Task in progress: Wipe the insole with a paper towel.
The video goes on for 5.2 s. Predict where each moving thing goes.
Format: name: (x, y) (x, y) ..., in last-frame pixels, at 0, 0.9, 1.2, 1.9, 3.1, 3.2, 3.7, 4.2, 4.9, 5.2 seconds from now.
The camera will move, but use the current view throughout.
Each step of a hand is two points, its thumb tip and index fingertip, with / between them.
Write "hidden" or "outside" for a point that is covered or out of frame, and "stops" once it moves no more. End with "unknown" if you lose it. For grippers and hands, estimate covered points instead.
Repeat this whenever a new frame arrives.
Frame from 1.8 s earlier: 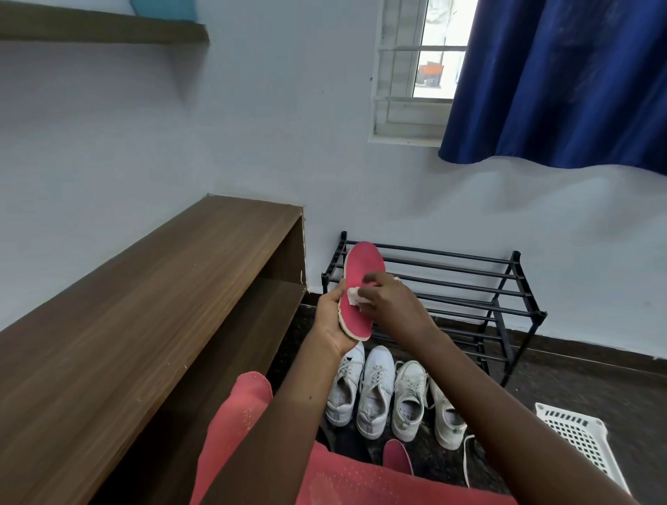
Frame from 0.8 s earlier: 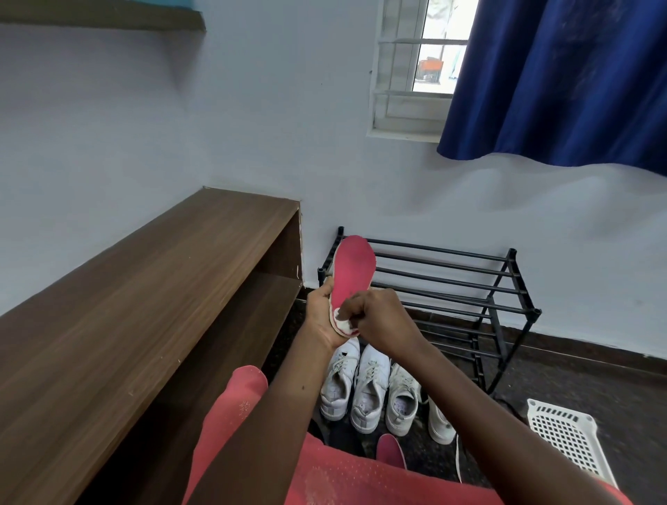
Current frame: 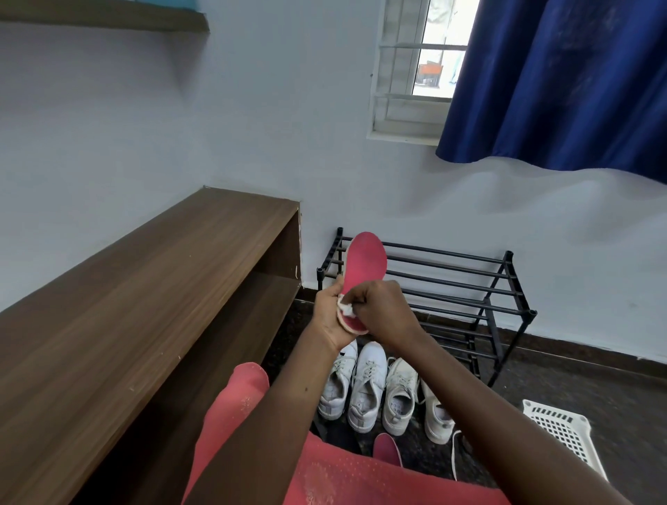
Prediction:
pink insole: (362, 281) (362, 284) (357, 282) (365, 282) (365, 278) (369, 280) (362, 286) (348, 275) (351, 281) (339, 292)
crumpled white paper towel: (346, 307) (354, 310) (342, 308) (348, 305) (347, 308) (355, 296) (343, 310) (335, 315) (349, 296) (335, 337)
left hand: (347, 276)/(374, 280) (348, 281)/(377, 286) (341, 279)/(367, 284) (349, 280)/(375, 284) (343, 275)/(373, 283) (354, 278)/(381, 281) (337, 282)/(365, 291) (333, 272)/(360, 280) (339, 291)/(348, 276) (326, 297)/(336, 286)
right hand: (355, 303)/(342, 299) (358, 298)/(356, 303) (352, 306)/(341, 305) (354, 298)/(343, 296) (355, 312)/(349, 316) (358, 297)/(355, 303) (353, 314)/(350, 320) (343, 313)/(341, 318) (363, 295)/(360, 304) (346, 334)/(334, 332)

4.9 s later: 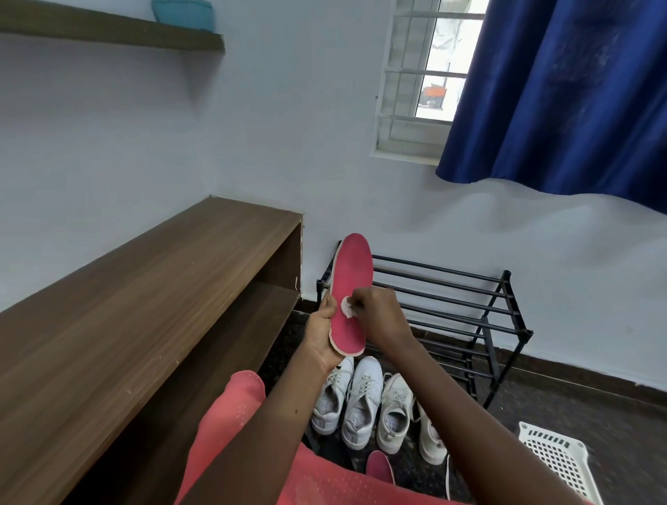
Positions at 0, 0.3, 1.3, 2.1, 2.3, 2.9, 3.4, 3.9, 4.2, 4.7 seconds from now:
pink insole: (350, 293) (338, 303) (333, 312) (339, 329) (339, 333) (337, 340) (344, 344) (343, 336) (339, 337) (343, 330)
crumpled white paper towel: (347, 307) (332, 347) (325, 345) (323, 342) (320, 356) (336, 328) (361, 288) (347, 304) (356, 291) (352, 313)
left hand: (338, 302)/(347, 288) (325, 307)/(335, 297) (325, 292)/(355, 307) (328, 300)/(353, 314) (324, 308)/(355, 321) (352, 298)/(371, 317) (337, 303)/(374, 325) (331, 305)/(359, 315) (327, 305)/(354, 313) (324, 302)/(349, 313)
right hand: (361, 306)/(358, 316) (343, 344)/(331, 342) (322, 361)/(321, 348) (334, 344)/(323, 346) (331, 360)/(323, 364) (349, 327)/(338, 333) (372, 293)/(369, 302) (354, 310)/(353, 321) (368, 299)/(363, 307) (357, 317)/(361, 330)

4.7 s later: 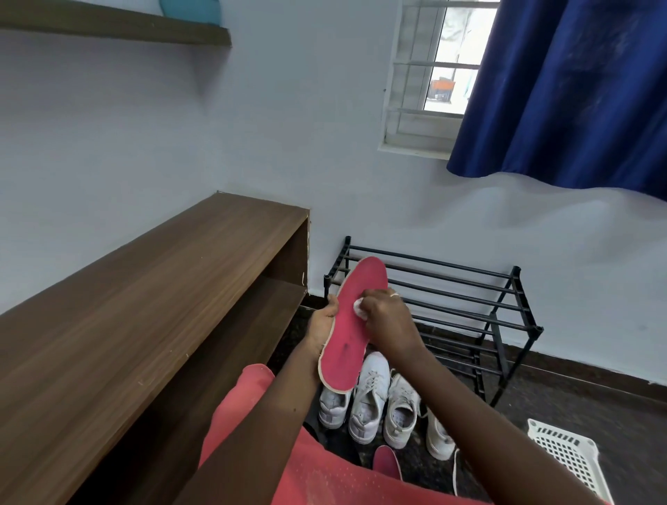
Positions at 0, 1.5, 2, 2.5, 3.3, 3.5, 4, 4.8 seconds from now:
pink insole: (350, 325) (330, 301) (341, 318) (330, 334) (342, 372) (341, 367) (341, 366) (334, 374)
crumpled white paper towel: (360, 307) (328, 321) (346, 303) (355, 298) (346, 284) (349, 278) (354, 280) (343, 294)
left hand: (331, 297)/(356, 307) (313, 301)/(325, 302) (325, 302)/(341, 303) (333, 278)/(360, 288) (332, 289)/(361, 297) (330, 283)/(366, 292) (334, 283)/(366, 289) (325, 291)/(361, 301)
right hand: (365, 312)/(368, 325) (340, 328)/(339, 338) (354, 305)/(351, 318) (370, 299)/(355, 297) (359, 288)/(350, 290) (367, 297)/(358, 303) (367, 301)/(357, 300) (361, 308)/(354, 314)

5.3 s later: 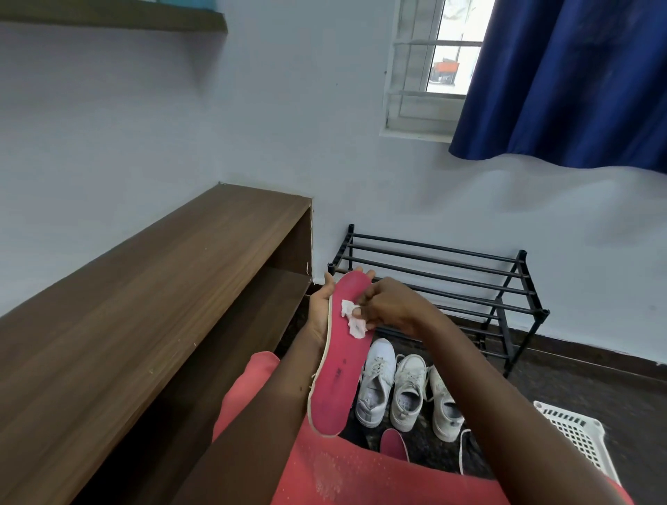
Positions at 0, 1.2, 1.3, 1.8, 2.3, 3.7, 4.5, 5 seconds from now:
pink insole: (343, 353) (349, 355) (344, 354) (346, 358) (342, 351) (344, 350) (351, 344) (343, 334)
crumpled white paper towel: (353, 319) (350, 301) (345, 305) (340, 298) (341, 308) (345, 294) (357, 265) (338, 306)
left hand: (329, 273)/(363, 274) (336, 279)/(363, 277) (332, 280)/(356, 278) (353, 276)/(370, 282) (332, 275)/(359, 267) (349, 260)/(369, 260) (365, 267)/(376, 266) (333, 258)/(376, 271)
right hand: (354, 315)/(356, 313) (355, 299)/(353, 275) (356, 309)/(355, 284) (346, 300)/(341, 299) (351, 318)/(338, 318) (355, 297)/(345, 302) (363, 265)/(360, 277) (343, 333)/(338, 327)

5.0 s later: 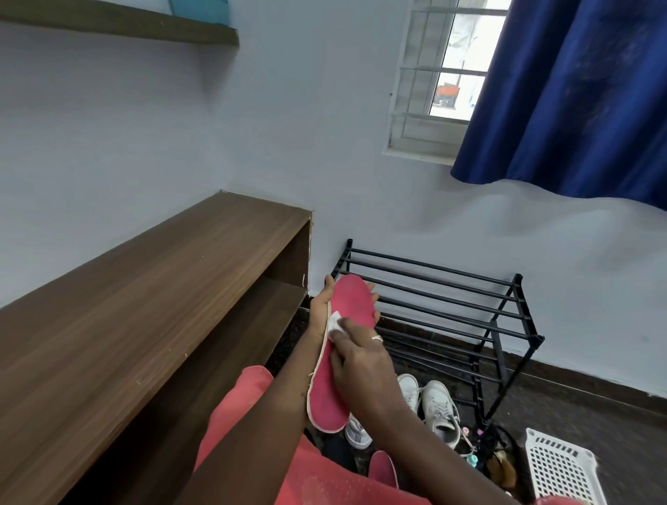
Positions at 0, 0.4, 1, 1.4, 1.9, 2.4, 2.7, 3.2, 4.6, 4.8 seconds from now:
pink insole: (338, 352) (367, 343) (352, 325) (354, 307) (352, 311) (362, 301) (376, 324) (399, 364) (421, 498) (421, 498)
crumpled white paper towel: (335, 324) (364, 276) (345, 319) (341, 319) (336, 319) (350, 335) (365, 348) (390, 397) outside outside
left hand: (332, 274)/(375, 290) (369, 292)/(390, 290) (353, 290)/(373, 290) (365, 287)/(372, 289) (353, 288)/(371, 299) (348, 293)/(379, 306) (362, 316)/(393, 331) (381, 363)/(406, 378) (499, 484)/(499, 484) (547, 501)/(557, 499)
right hand: (338, 352)/(333, 345) (372, 302)/(366, 294) (356, 326)/(347, 329) (358, 301)/(347, 304) (348, 333)/(342, 337) (358, 339)/(352, 329) (373, 339)/(372, 317) (395, 393)/(393, 382) outside outside

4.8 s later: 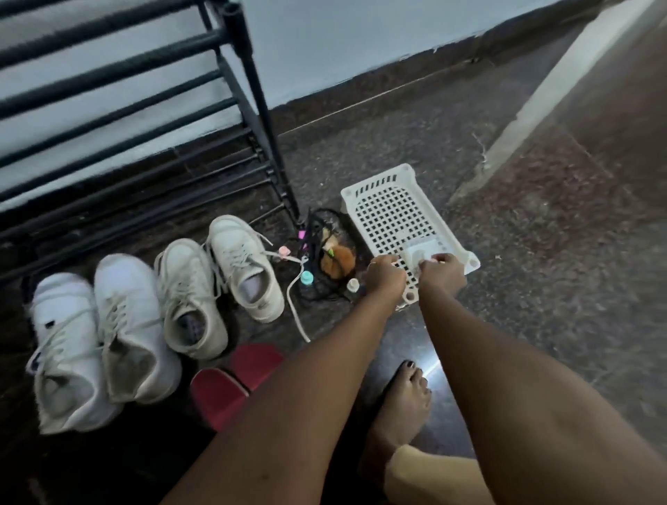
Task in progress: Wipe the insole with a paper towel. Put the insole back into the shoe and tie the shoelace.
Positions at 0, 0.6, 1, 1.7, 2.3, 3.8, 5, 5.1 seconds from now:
crumpled white paper towel: (425, 264) (437, 253) (437, 253) hidden hidden hidden hidden hidden
black insole: hidden hidden outside outside outside outside (36, 433) (41, 436)
white lace-up sneaker: (69, 352) (69, 352) (69, 352) (69, 352) (69, 352) (86, 361) (90, 368) (90, 368)
left hand: (388, 270)/(397, 254) (361, 302)/(366, 290) (204, 390)/(211, 379) (136, 493)/outside (71, 468)/(86, 467) (108, 391)/(105, 349) (71, 383)/(95, 359) (69, 384)/(94, 360)
right hand: (429, 263)/(430, 258) (392, 286)/(394, 285) (225, 350)/(240, 362) outside/(152, 485) outside/(103, 470) (68, 485)/(92, 443) (78, 418)/(98, 400) (70, 433)/(111, 400)

